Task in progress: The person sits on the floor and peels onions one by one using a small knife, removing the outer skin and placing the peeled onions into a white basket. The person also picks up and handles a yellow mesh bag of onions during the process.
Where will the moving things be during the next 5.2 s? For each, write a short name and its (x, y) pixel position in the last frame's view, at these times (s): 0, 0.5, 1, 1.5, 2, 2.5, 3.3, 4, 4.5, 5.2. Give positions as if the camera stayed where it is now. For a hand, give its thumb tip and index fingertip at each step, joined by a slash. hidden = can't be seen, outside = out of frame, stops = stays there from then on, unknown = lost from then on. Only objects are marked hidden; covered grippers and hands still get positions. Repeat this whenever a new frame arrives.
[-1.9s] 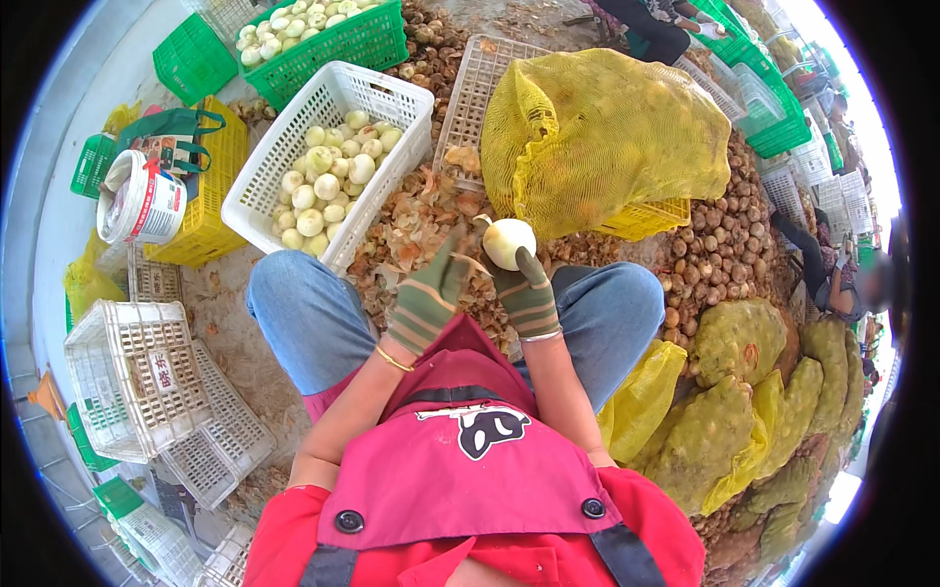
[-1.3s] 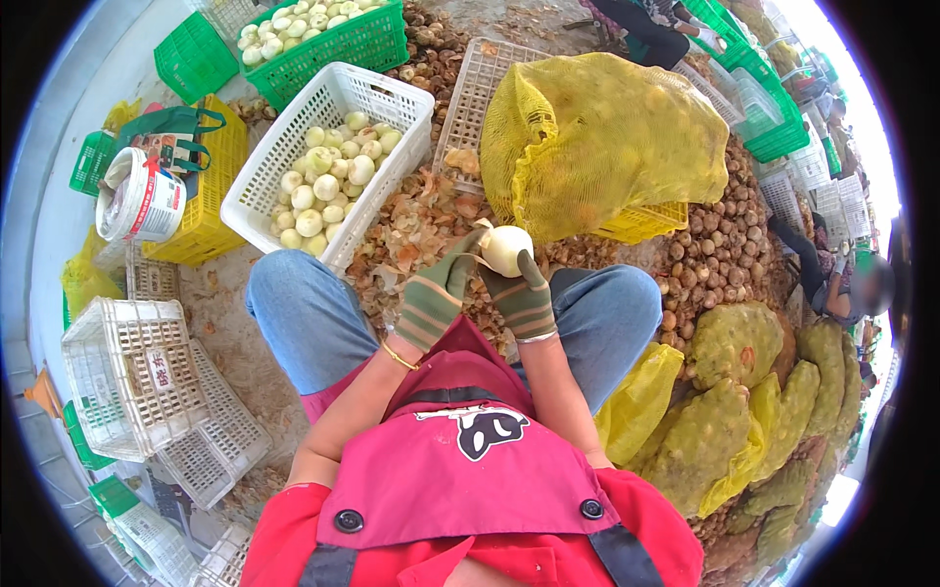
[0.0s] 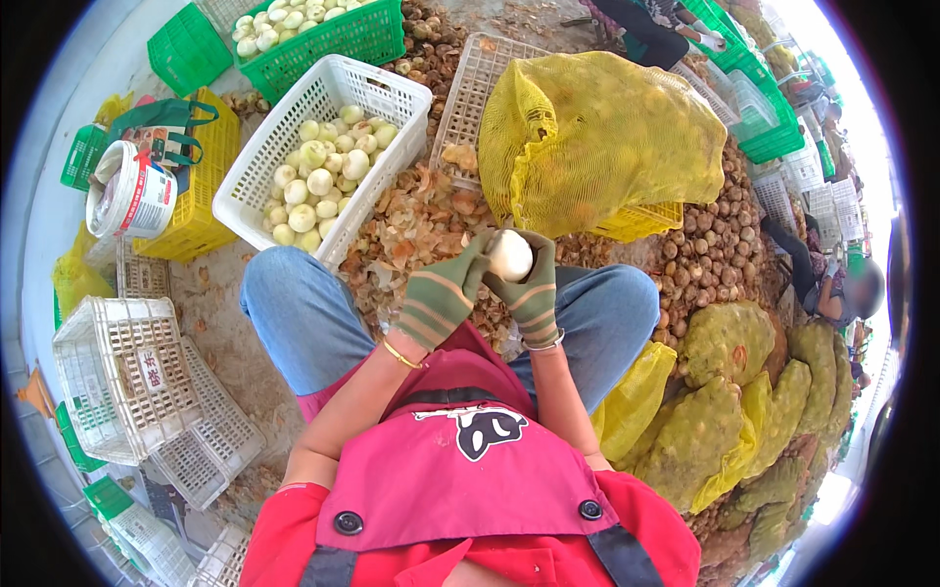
small knife: (492, 242) (488, 244) (434, 240) (481, 241) (483, 241) (443, 269) (435, 304) (436, 260) (474, 210) (518, 256)
onion: (508, 255) (505, 257) (518, 251) (505, 257) (506, 259) (426, 156) hidden hidden hidden hidden
onion: hidden hidden hidden hidden hidden hidden hidden (535, 144) (507, 236) (541, 252)
left hand: (478, 262)/(477, 229) (481, 264)/(481, 233) (447, 256)/(434, 224) (468, 257)/(471, 233) (470, 255)/(470, 235) (451, 279)/(434, 253) (448, 289)/(449, 294) (455, 267)/(446, 269) (487, 231)/(483, 233) (493, 285)/(493, 241)
right hand: (482, 271)/(520, 234) (478, 269)/(516, 236) (540, 262)/(514, 231) (517, 275)/(505, 228) (519, 265)/(508, 234) (442, 197)/(441, 167) (537, 165)/(545, 162) (566, 149)/(534, 122) (545, 221)/(495, 210) (533, 275)/(533, 224)

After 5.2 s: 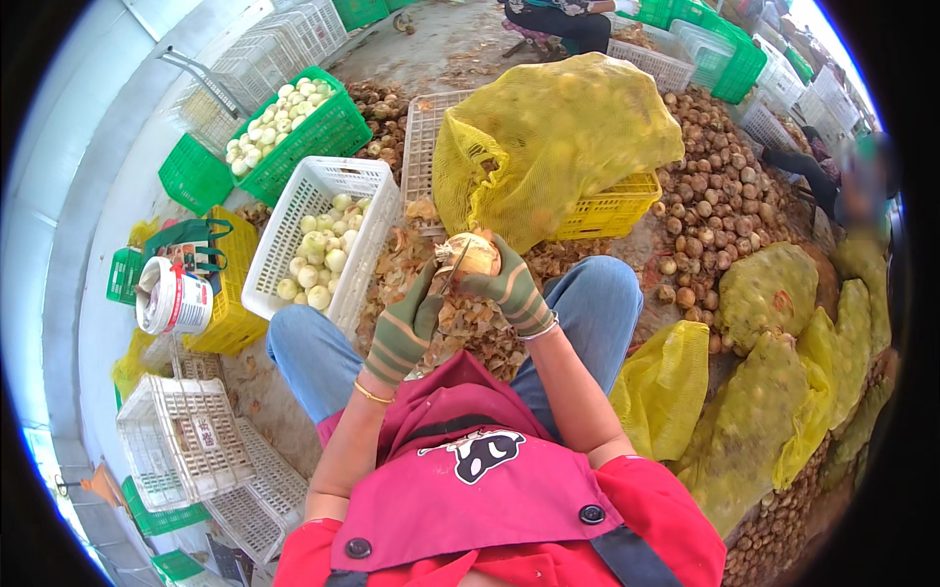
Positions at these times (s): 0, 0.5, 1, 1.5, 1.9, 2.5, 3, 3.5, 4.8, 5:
small knife: (454, 270) (433, 271) (432, 266) (466, 270) (457, 268) (432, 281) (440, 272) (424, 277) (433, 266) (427, 275)
onion: (470, 260) (459, 269) (474, 274) (483, 263) (481, 265) (464, 269) (457, 279) (470, 273) (469, 257) (473, 262)
left hand: (436, 299)/(430, 264) (439, 288)/(431, 266) (408, 265)/(429, 282) (461, 296)/(445, 266) (456, 282)/(449, 261) (427, 290)/(427, 279) (424, 286)/(426, 259) (415, 278)/(427, 285) (431, 281)/(420, 275) (436, 288)/(429, 296)
right hand: (464, 280)/(461, 240) (444, 297)/(457, 246) (483, 272)/(463, 256) (480, 269)/(489, 243) (469, 269)/(496, 245) (488, 263)/(464, 252) (459, 290)/(454, 262) (486, 270)/(467, 253) (450, 261)/(482, 240) (461, 260)/(481, 242)

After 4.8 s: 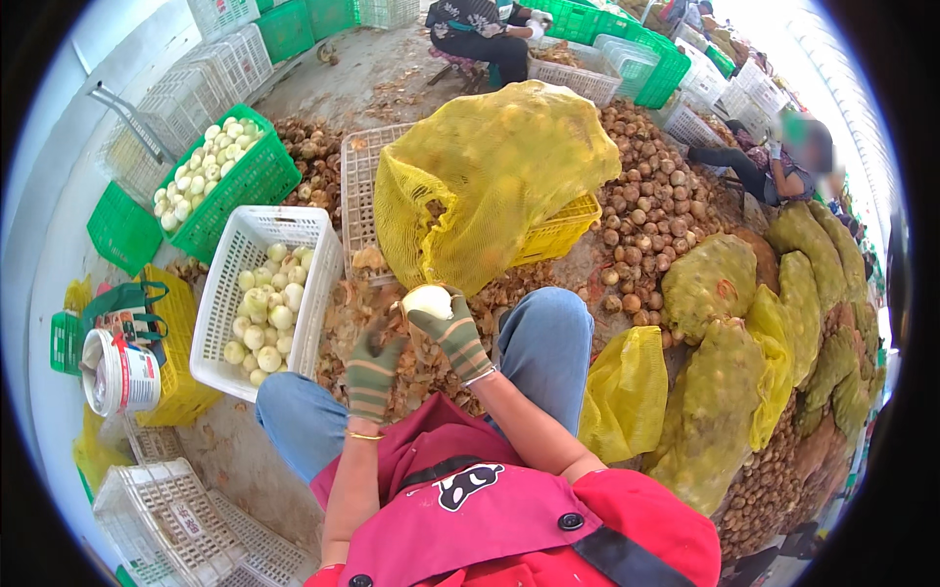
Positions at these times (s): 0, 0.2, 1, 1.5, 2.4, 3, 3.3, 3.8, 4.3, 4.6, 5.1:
small knife: (391, 320) (385, 330) (409, 326) (389, 324) (405, 333) (359, 322) (409, 338) (382, 337) (352, 355) (349, 348) (370, 371)
onion: (427, 307) (432, 311) (430, 317) (417, 324) (423, 339) (422, 335) (425, 334) (418, 330) (440, 310) (347, 277) hidden
left hand: (392, 336)/(378, 330) (397, 342)/(391, 351) (405, 341)/(392, 320) (381, 331)/(393, 331) (401, 354)/(392, 325) (365, 348)/(354, 329) (404, 355)/(396, 326) (377, 348)/(392, 336) (346, 359)/(343, 346) (345, 356)/(361, 362) (372, 375)/(386, 370)
right hand: (411, 314)/(437, 286) (421, 311)/(435, 288) (427, 309)/(422, 301) (416, 320)/(411, 304) (417, 355)/(406, 322) (416, 346)/(415, 312) (406, 359)/(415, 319) (424, 347)/(405, 316) (470, 301)/(425, 286) (353, 279)/(353, 249) (487, 245)/(487, 238)

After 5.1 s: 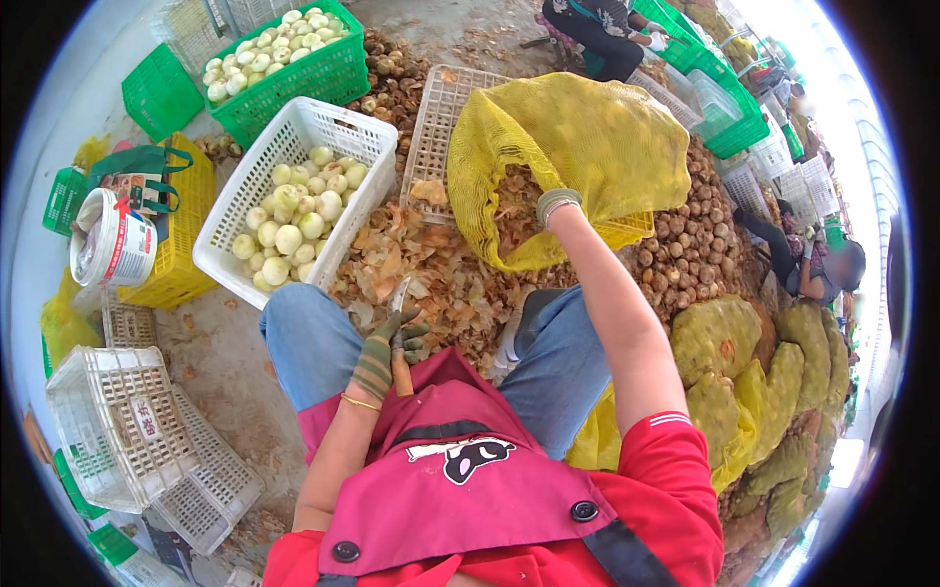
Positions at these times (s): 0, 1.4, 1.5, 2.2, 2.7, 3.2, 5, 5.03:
small knife: (398, 308) (426, 264) (434, 269) (459, 283) (447, 265) (417, 271) (446, 282) (443, 283)
onion: hidden (454, 257) (461, 263) (474, 277) (468, 276) (478, 272) (462, 286) (461, 288)
left hand: (400, 313)/(413, 312) (435, 270)/(437, 282) (451, 282)/(451, 291) (450, 310)/(437, 278) (440, 279)/(450, 289) (431, 290)/(415, 259) (433, 297)/(430, 269) (430, 295)/(428, 271)
right hand: (549, 223)/(551, 216) (457, 268)/(461, 238) (469, 261)/(464, 240) (470, 283)/(465, 259) (473, 281)/(465, 256) (472, 285)/(474, 251) (457, 302)/(461, 272) (457, 302)/(460, 273)

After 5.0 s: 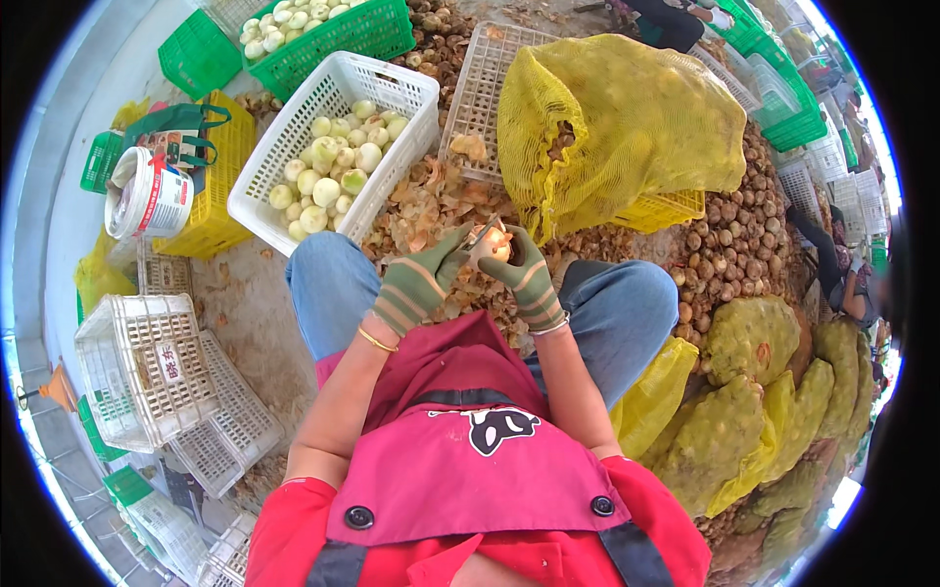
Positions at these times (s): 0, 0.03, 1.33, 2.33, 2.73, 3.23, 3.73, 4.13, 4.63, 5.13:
small knife: (474, 241) (471, 242) (452, 217) (465, 253) (428, 222) (441, 242) (409, 230) (412, 231) (462, 250) (430, 232)
onion: (492, 247) (491, 248) (481, 235) (490, 256) (494, 255) (484, 260) (486, 252) (509, 240) (505, 236) (515, 230)
left hand: (459, 256)/(459, 226) (456, 253)/(457, 228) (444, 223)/(468, 242) (463, 264)/(462, 236) (437, 250)/(430, 227) (438, 250)/(451, 241) (398, 226)/(417, 241) (400, 233)/(417, 259) (466, 255)/(457, 230) (423, 239)/(434, 252)
right hand: (485, 263)/(492, 232) (485, 263)/(491, 232) (478, 255)/(512, 208) (500, 247)/(478, 233) (505, 251)/(483, 237) (489, 264)/(471, 239) (494, 258)/(476, 225) (518, 229)/(501, 223) (504, 238)/(509, 218) (535, 224)/(504, 214)

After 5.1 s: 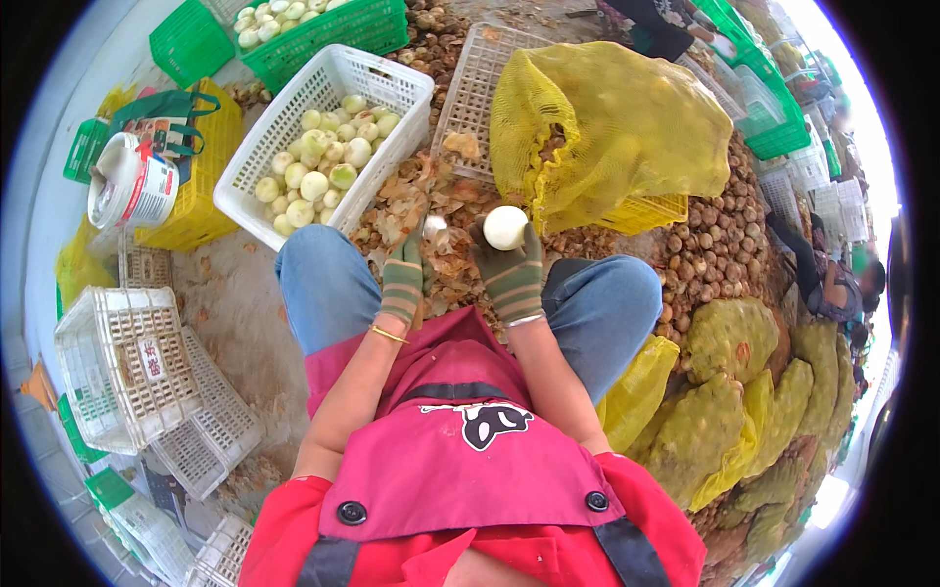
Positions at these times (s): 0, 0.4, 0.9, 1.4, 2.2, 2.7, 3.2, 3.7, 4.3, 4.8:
small knife: (420, 227) (429, 249) (429, 258) (420, 260) (464, 214) (426, 208) (486, 238) (478, 227) (478, 218) (443, 209)
onion: (505, 227) (334, 139) hidden hidden hidden hidden hidden hidden hidden hidden
onion: hidden hidden hidden hidden (490, 209) (505, 214) (503, 219) (493, 230) stops
left hand: (413, 234)/(424, 247) (423, 249)/(433, 261) (422, 255)/(431, 270) (417, 258)/(427, 267) (468, 224)/(465, 202) (446, 235)/(444, 222) (475, 262)/(470, 223) (478, 243)/(467, 215) (468, 228)/(469, 220) (447, 229)/(436, 197)
right hand: (526, 222)/(495, 211) (495, 165)/(495, 155) (572, 180)/(562, 151) (561, 150)/(570, 145) (507, 198)/(484, 192) (512, 203)/(502, 195) (511, 215)/(492, 214) (505, 223)/(484, 226) (498, 229)/(482, 227) (491, 234)/(490, 219)

